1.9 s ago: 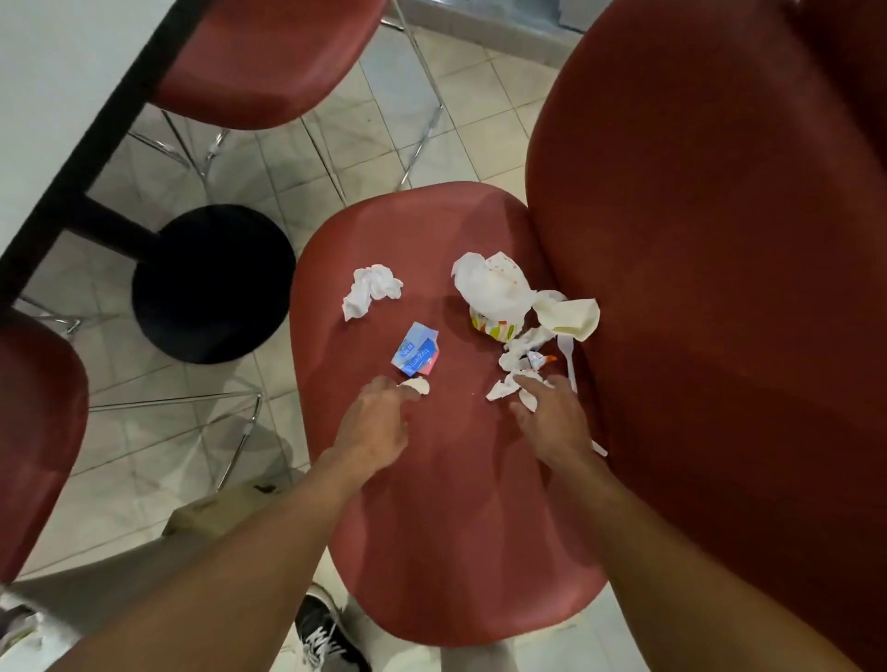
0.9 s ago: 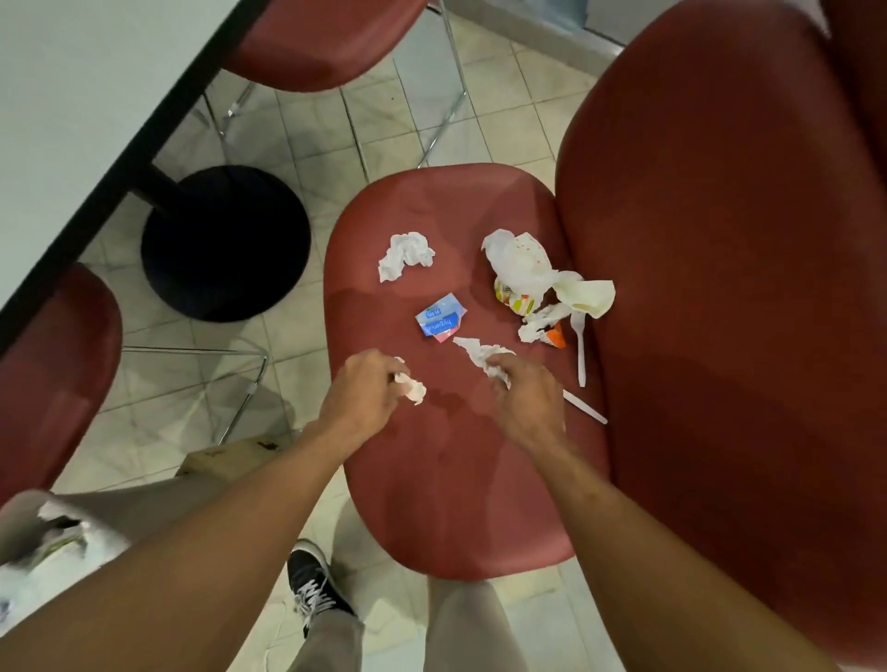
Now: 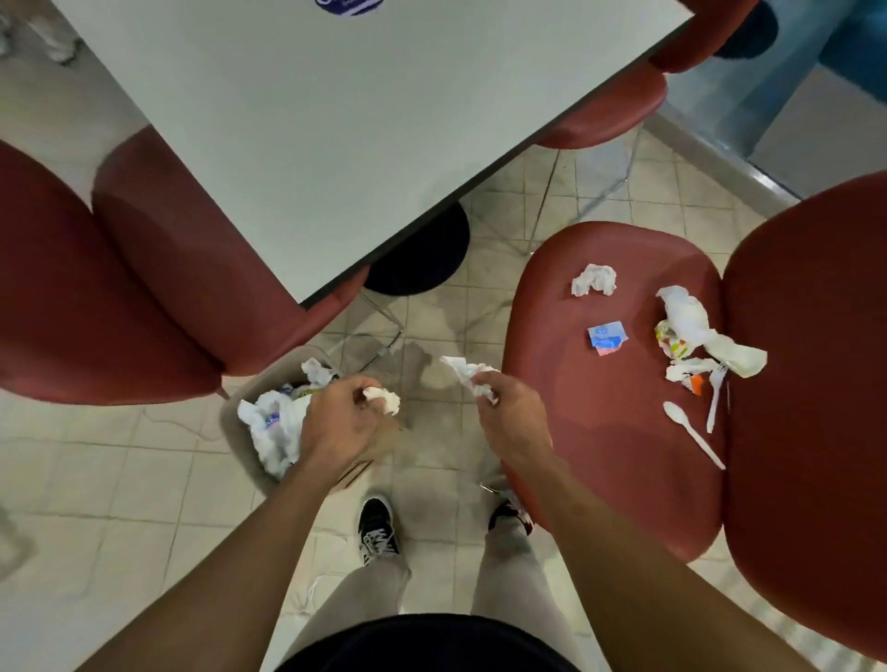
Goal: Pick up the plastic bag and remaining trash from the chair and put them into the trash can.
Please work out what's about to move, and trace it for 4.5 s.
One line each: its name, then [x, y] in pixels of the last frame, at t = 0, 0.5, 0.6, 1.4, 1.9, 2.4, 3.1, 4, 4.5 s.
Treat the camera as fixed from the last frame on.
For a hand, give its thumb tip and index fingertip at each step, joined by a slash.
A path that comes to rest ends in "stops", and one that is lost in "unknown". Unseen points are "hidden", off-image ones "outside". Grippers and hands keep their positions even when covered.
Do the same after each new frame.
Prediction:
small cream paper scrap: [384, 399] [248, 430] [241, 428] hidden hidden hidden hidden hidden hidden
torn white tissue: [470, 374] [318, 408] [310, 403] hidden hidden hidden hidden hidden hidden
blue and pink packet: [607, 337] [607, 337] [607, 337] [607, 337] [607, 337] [607, 337] [615, 334] [586, 324] [420, 378]
orange and white wrapper: [689, 374] [689, 374] [689, 374] [689, 374] [689, 374] [689, 374] [699, 364] [647, 339] [488, 366]
left hand: [377, 399]/[383, 389] [250, 430]/[253, 420] [246, 428]/[247, 420] [299, 407]/[287, 386] [474, 386]/[459, 353] [614, 355]/[607, 328] [599, 347]/[619, 330] [573, 312]/[588, 312] [420, 352]/[430, 346]
right hand: [483, 397]/[469, 380] [332, 417]/[319, 398] [318, 409]/[306, 392] [352, 406]/[353, 377] [534, 398]/[534, 374] [666, 388]/[675, 365] [683, 383]/[678, 368] [632, 353]/[623, 337] [483, 377]/[481, 364]

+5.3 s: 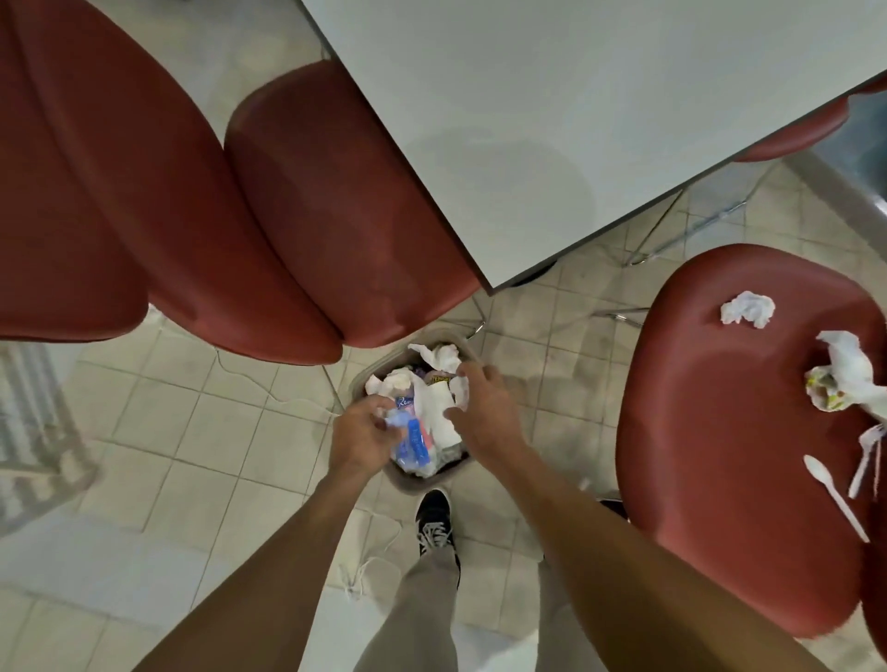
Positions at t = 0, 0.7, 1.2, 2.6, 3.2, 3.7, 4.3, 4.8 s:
thin white plastic bag: [848, 363] [848, 363] [848, 363] [861, 379] [848, 391] [634, 412] [398, 408] [399, 404]
flattened cream paper cup: [879, 403] [879, 403] [879, 403] outside outside [735, 447] [492, 417] [422, 374]
left hand: [401, 433]/[397, 415] [510, 391]/[500, 364] [726, 398]/[716, 361] [860, 379]/[861, 373] [858, 395]/[862, 372] [630, 433]/[626, 418] [400, 440]/[394, 442] [410, 416]/[390, 418]
right hand: [448, 412]/[457, 372] [557, 412]/[553, 362] [767, 442]/[768, 414] outside outside [754, 479]/[745, 451] [490, 448]/[494, 425] [424, 415]/[424, 385]

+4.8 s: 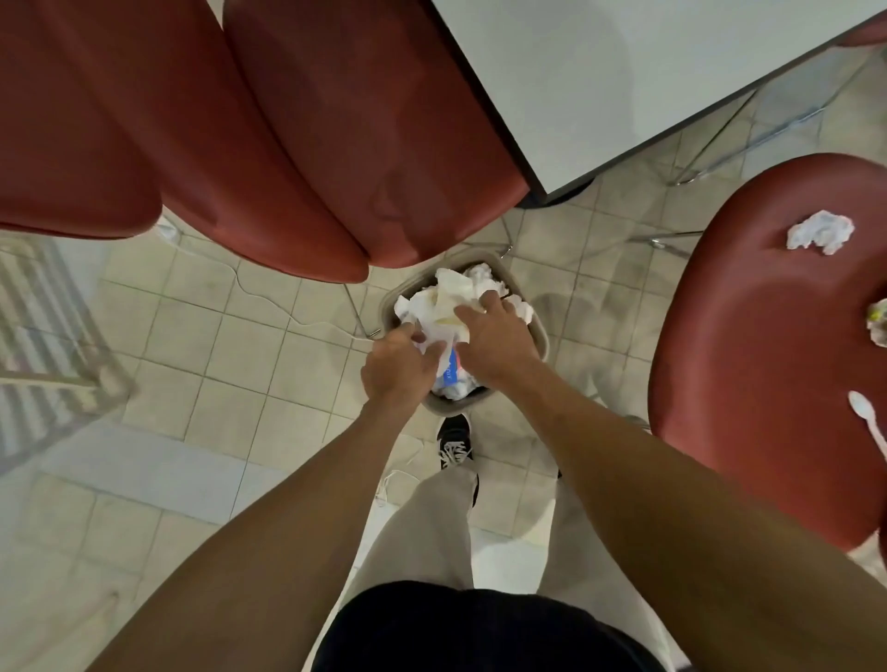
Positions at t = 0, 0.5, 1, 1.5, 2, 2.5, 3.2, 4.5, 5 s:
crumpled white tissue: [820, 231] [820, 231] [820, 231] [820, 231] [820, 231] [807, 254] [836, 297] [419, 334] hidden
red-speckled white paper: outside outside outside outside outside outside outside [510, 328] [491, 355]
left hand: [444, 338]/[423, 339] [469, 328]/[436, 331] [617, 311]/[582, 307] [845, 285]/[817, 261] [874, 261]/[874, 233] [817, 258]/[824, 245] [851, 283]/[845, 290] [430, 340]/[421, 348] [439, 359]/[434, 361]
right hand: [460, 337]/[459, 306] [481, 336]/[485, 307] [647, 327]/[659, 292] [872, 316]/outside outside outside outside [482, 373]/[502, 321] [498, 379]/[501, 343]

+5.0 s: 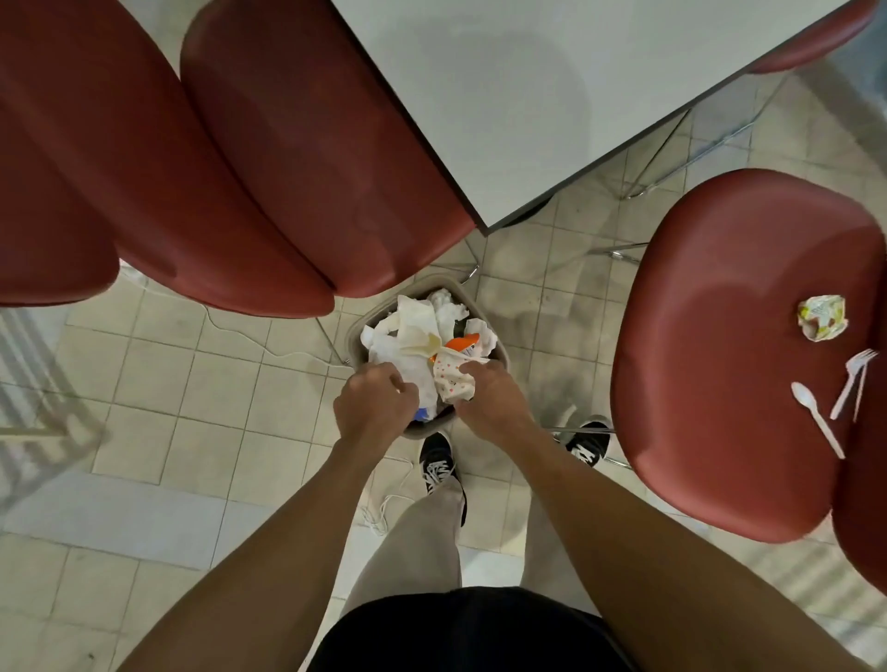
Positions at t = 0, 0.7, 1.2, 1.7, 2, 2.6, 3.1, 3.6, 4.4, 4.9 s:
yellow-green printed wrapper: [822, 317] [822, 317] [822, 317] [822, 317] [828, 318] [798, 310] [770, 312] [627, 322] [417, 347] [444, 347]
small white paper scrap: hidden hidden hidden hidden [842, 327] [845, 333] [860, 327] [715, 331] [436, 353] hidden
left hand: [404, 383]/[400, 385] [589, 330]/[583, 332] [793, 324]/[786, 310] [852, 310]/[853, 294] [838, 308]/[839, 288] [805, 296]/[805, 295] [783, 305]/[780, 292] [632, 332]/[631, 309] [409, 373]/[406, 351] [395, 390]/[395, 373]
right hand: [462, 398]/[463, 363] [630, 365]/[632, 329] [807, 369]/[821, 337] [860, 348]/[867, 332] [840, 342]/[855, 319] [853, 345]/[842, 340] [874, 343]/[866, 339] [726, 328]/[712, 322] [434, 358]/[440, 350] [436, 361]/[442, 348]

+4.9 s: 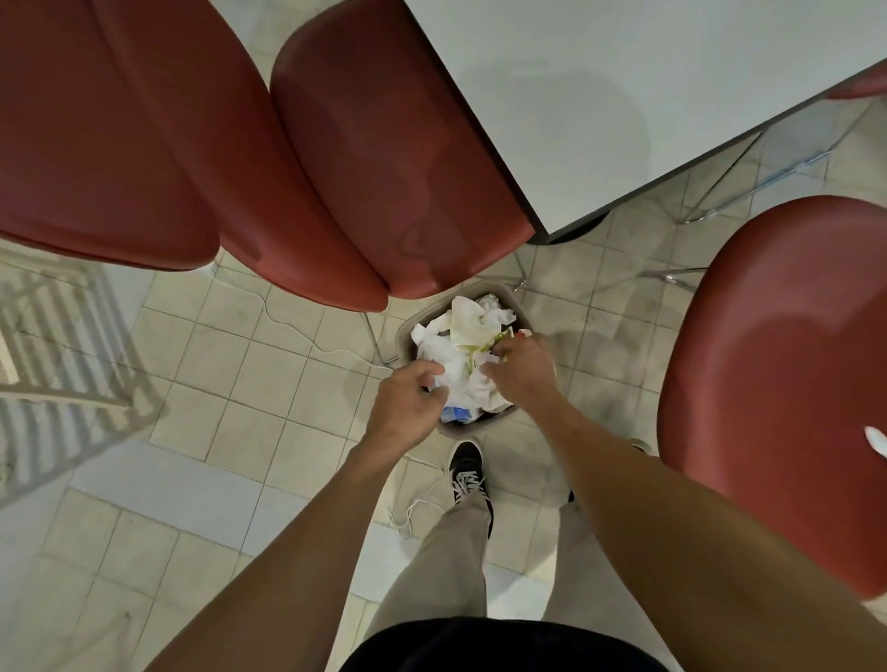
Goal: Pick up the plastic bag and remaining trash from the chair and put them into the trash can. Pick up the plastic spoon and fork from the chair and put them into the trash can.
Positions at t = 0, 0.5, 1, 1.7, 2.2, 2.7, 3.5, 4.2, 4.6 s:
white plastic spoon: [877, 442] [877, 442] [877, 442] [877, 442] [883, 453] [870, 450] outside [644, 350] [521, 352]
white plastic fork: outside outside outside outside outside outside [882, 332] [622, 316] [544, 331]
left hand: [443, 386]/[444, 370] [502, 373]/[504, 359] [714, 403]/[720, 386] outside [883, 448]/outside [874, 442]/[877, 437] outside [649, 320]/[648, 348] [520, 340]/[529, 357]
right hand: [483, 364]/[490, 353] [550, 359]/[564, 343] [762, 400]/[772, 387] outside outside outside outside [677, 356]/[651, 349] [567, 370]/[562, 383]

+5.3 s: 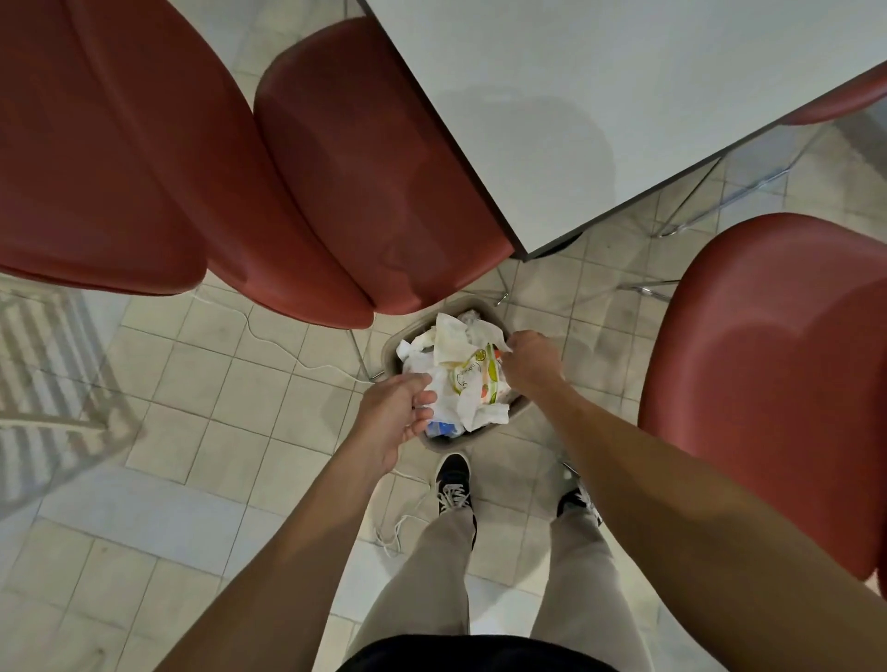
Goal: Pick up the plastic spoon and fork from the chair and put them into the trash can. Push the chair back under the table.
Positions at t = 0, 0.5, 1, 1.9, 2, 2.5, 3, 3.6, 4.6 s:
red padded chair: [790, 402] [790, 402] [790, 402] [790, 402] [790, 402] [790, 402] [790, 402] outside hidden
left hand: [429, 375]/[432, 377] [457, 373]/[462, 377] [564, 418]/[570, 425] outside outside outside outside outside unknown
right hand: [513, 355]/[510, 345] [534, 378]/[523, 355] [622, 430]/[615, 407] outside outside outside unknown

